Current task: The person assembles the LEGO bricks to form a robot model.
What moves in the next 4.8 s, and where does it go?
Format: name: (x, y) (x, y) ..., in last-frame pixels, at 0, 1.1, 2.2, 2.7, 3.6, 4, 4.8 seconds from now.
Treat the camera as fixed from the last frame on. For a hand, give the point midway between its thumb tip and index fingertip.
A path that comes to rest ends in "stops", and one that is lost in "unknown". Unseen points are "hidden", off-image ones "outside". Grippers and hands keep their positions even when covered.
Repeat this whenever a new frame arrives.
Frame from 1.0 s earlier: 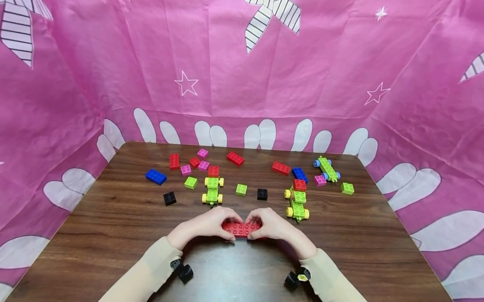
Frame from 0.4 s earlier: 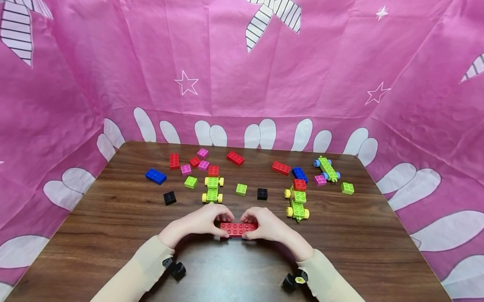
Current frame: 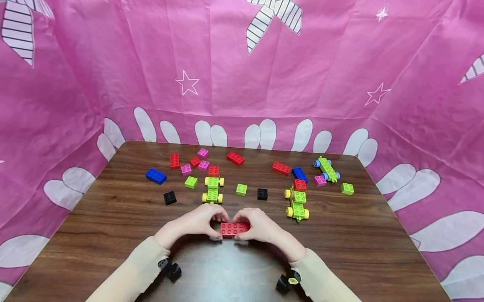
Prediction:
long red brick assembly with blue underside: (240, 229) (241, 230) (246, 224) (246, 224) (246, 223) (247, 221) (255, 208)
green yellow-wheeled base with red brick: (213, 190) (213, 190) (213, 190) (213, 190) (213, 191) (211, 198) (225, 219)
left hand: (229, 233) (225, 234) (217, 177) (219, 170) (220, 174) (219, 181) (234, 204)
right hand: (238, 233) (233, 234) (239, 227) (239, 227) (239, 225) (241, 223) (249, 209)

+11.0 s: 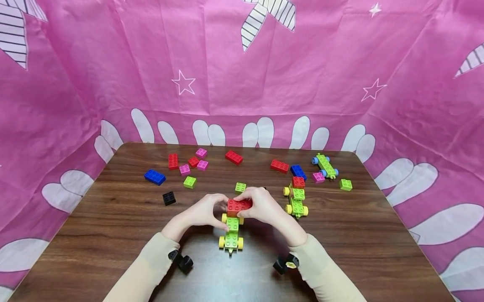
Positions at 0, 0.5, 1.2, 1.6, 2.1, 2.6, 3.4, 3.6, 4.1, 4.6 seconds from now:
left hand: (236, 220) (235, 220) (235, 220) (235, 219) (235, 217) (233, 204) (254, 191) (260, 192) (272, 198) (278, 208)
right hand: (239, 210) (240, 209) (240, 209) (239, 209) (239, 206) (249, 198) (291, 179) (300, 177) (305, 179) (304, 181)

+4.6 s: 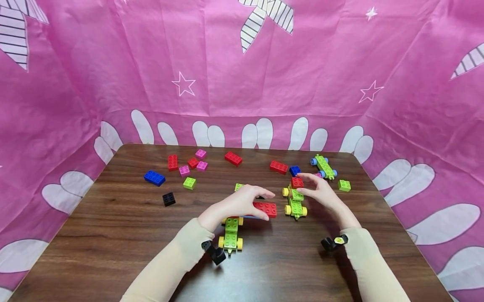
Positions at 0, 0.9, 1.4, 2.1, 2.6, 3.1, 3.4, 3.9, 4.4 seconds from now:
long red brick assembly with blue underside: (256, 209) (258, 208) (257, 206) (250, 196) stops
green yellow-wheeled base with red brick: (231, 231) (231, 230) (231, 230) (226, 224) stops
green yellow-wheeled base with red brick: (296, 199) (296, 199) (292, 201) (273, 215) (264, 220) (259, 221) stops
left hand: (277, 209) (275, 212) (273, 210) (264, 201) stops
right hand: (303, 182) (303, 184) (299, 186) (278, 199) (269, 203) (264, 205) stops

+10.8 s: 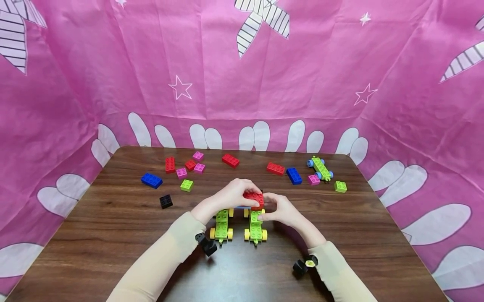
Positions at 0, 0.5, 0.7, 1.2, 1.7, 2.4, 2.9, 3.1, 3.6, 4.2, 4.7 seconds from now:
left hand: (265, 201) (265, 202) (265, 202) (265, 200) (263, 190) (225, 176) (199, 176) (191, 177) (175, 191) (170, 201) (170, 201)
right hand: (262, 208) (262, 209) (261, 209) (262, 209) (261, 206) (251, 199) stops

